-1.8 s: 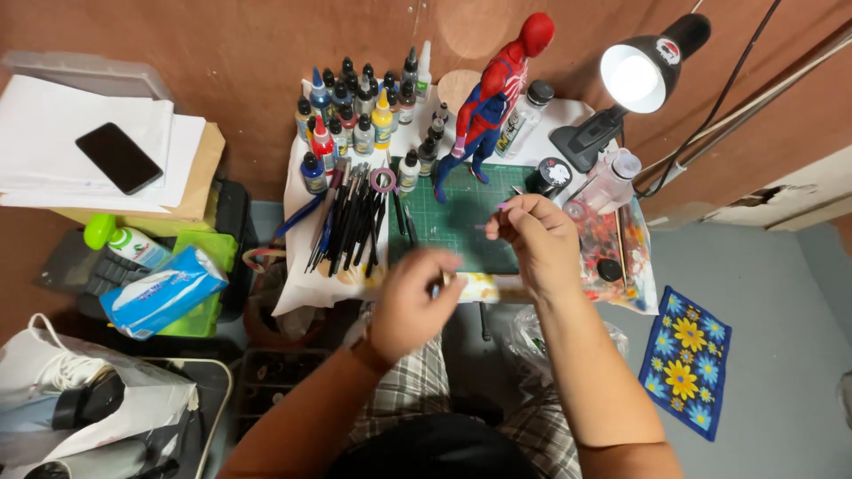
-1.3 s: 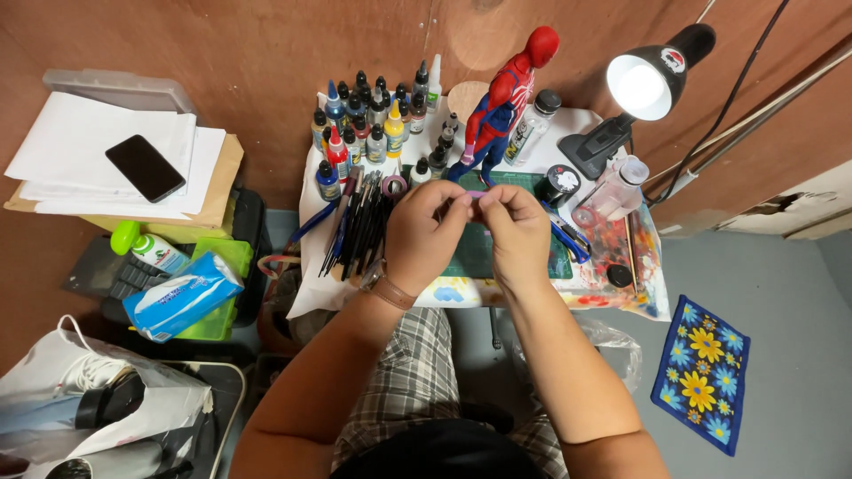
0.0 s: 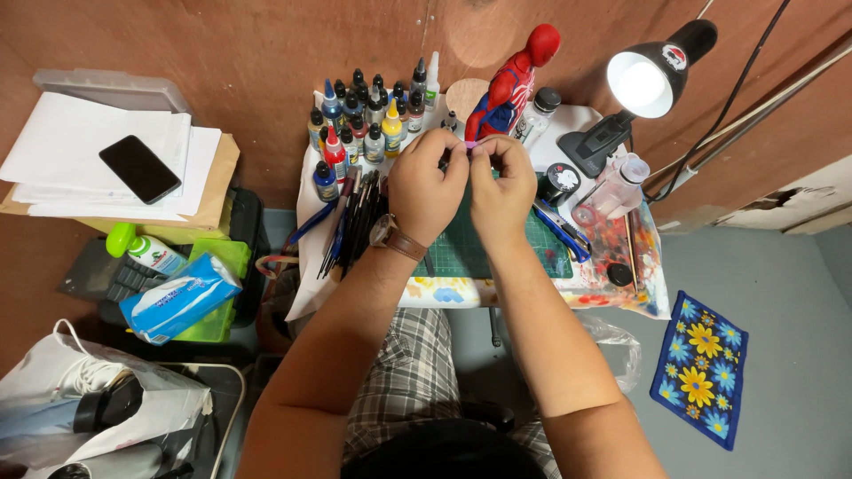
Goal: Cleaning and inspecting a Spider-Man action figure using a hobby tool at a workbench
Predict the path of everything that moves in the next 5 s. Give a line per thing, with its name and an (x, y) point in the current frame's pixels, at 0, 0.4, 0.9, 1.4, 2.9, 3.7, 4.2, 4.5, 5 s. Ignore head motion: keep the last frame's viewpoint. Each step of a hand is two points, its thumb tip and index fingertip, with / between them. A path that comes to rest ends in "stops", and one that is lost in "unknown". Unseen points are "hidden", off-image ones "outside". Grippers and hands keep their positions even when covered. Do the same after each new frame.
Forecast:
Spider-Man action figure: (499, 114) (499, 114) (499, 114) (499, 114) (497, 122) (501, 126) (503, 125) (510, 127) (521, 133)
left hand: (457, 142)/(458, 151) (456, 142)/(459, 150) (456, 143)/(460, 148) (455, 142)/(458, 142) (476, 137)/(480, 145) (475, 133)/(484, 130) (470, 131)/(477, 120) (486, 126)/(489, 116) (520, 137)/(511, 133)
right hand: (481, 148)/(479, 154) (481, 147)/(478, 155) (481, 148)/(479, 152) (484, 147)/(482, 148) (526, 206)/(527, 191) (549, 324)/(549, 311) (521, 366)/(515, 356) (512, 368)/(504, 357) (495, 376)/(488, 373)

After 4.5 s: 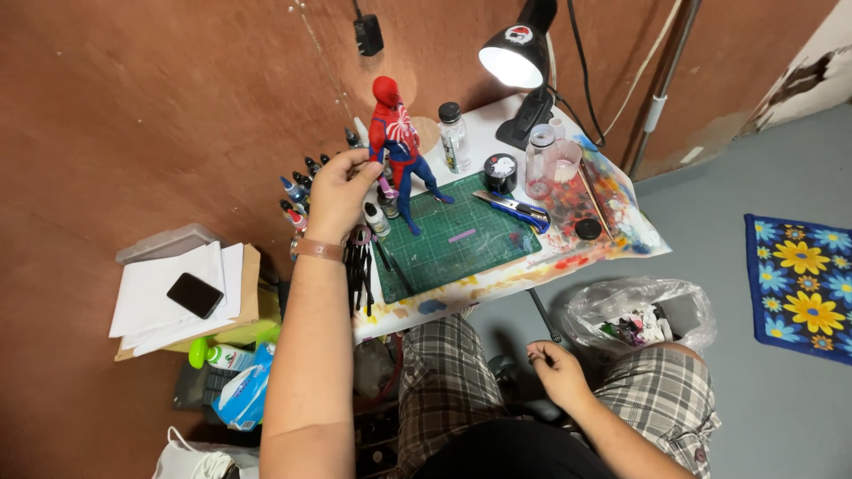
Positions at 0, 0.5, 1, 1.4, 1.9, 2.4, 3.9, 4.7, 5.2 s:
Spider-Man action figure: (402, 156) (406, 158) (407, 155) (411, 155) (404, 147) (418, 156) (404, 143) (355, 139) (359, 166)
left hand: (377, 165)/(379, 155) (398, 162)/(397, 161) (406, 159)/(398, 157) (408, 159)/(400, 157) (387, 151)/(387, 155) (380, 148)/(388, 158) (371, 143)/(375, 150) (310, 161)/(324, 160) (328, 185)/(346, 185)
right hand: (537, 357)/(527, 349) (529, 370)/(523, 369) (522, 382)/(524, 377) (522, 382)/(524, 378) (517, 384)/(513, 386) (458, 219)/(456, 215) (528, 376)/(529, 382) (535, 371)/(531, 372) (534, 372)/(531, 369)

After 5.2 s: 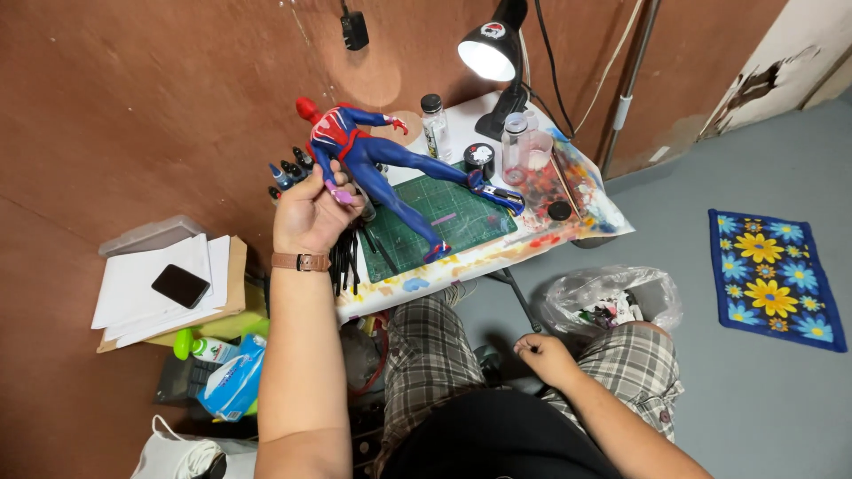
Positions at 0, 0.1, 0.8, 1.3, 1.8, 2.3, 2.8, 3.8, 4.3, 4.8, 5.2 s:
Spider-Man action figure: (350, 146) (346, 145) (380, 131) (383, 131) (384, 133) (383, 132) (386, 135) (384, 189) (772, 100) outside outside
left hand: (321, 164)/(338, 164) (316, 162)/(334, 162) (346, 134)/(352, 137) (353, 126)/(356, 134) (352, 130)/(357, 131) (358, 135)/(353, 123) (357, 125)/(353, 121) (345, 153)/(351, 147) (429, 345)/(439, 331) (462, 374)/(459, 358) (460, 378)/(457, 362)
right hand: (517, 350)/(514, 348) (516, 350)/(512, 348) (519, 348)/(519, 354) (518, 349)/(519, 354) (518, 352)/(520, 356) (517, 352)/(519, 357) (517, 351)/(518, 356) (436, 255)/(424, 264) (698, 199)/(681, 217) outside outside

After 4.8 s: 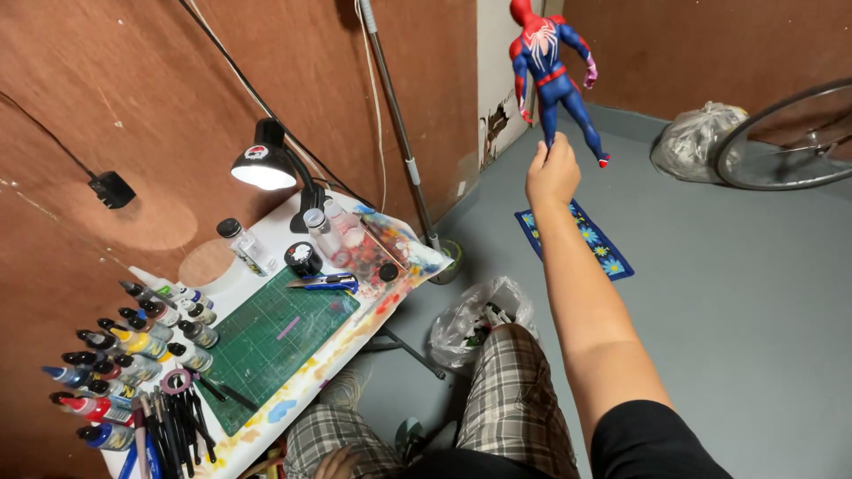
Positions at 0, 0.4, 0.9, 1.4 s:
Spider-Man action figure: (551, 77) (596, 82) (551, 95) (367, 242)
left hand: (372, 466)/(364, 450) (374, 471)/(366, 455) (381, 463)/(377, 445) (402, 306)/(388, 271)
right hand: (544, 144)/(550, 140) (575, 143)/(587, 138) (546, 174)/(553, 166) (416, 308)/(416, 285)

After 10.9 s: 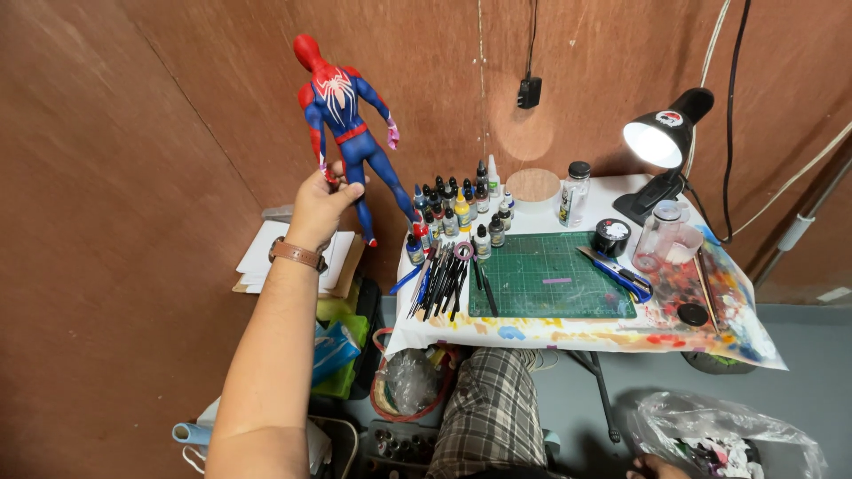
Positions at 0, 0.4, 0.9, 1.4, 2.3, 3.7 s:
Spider-Man action figure: (350, 134) (350, 135) (367, 140) (469, 179) (548, 251) (548, 257)
left hand: (360, 187)/(357, 172) (362, 188)/(363, 172) (383, 195)/(377, 182) (481, 235)/(478, 223) (542, 296)/(547, 286) (539, 300)/(545, 293)
right hand: (626, 477)/(633, 465) (624, 475)/(635, 465) (626, 474)/(635, 465) (629, 473)/(636, 463) (637, 467)/(638, 460) (568, 440)/(569, 434)

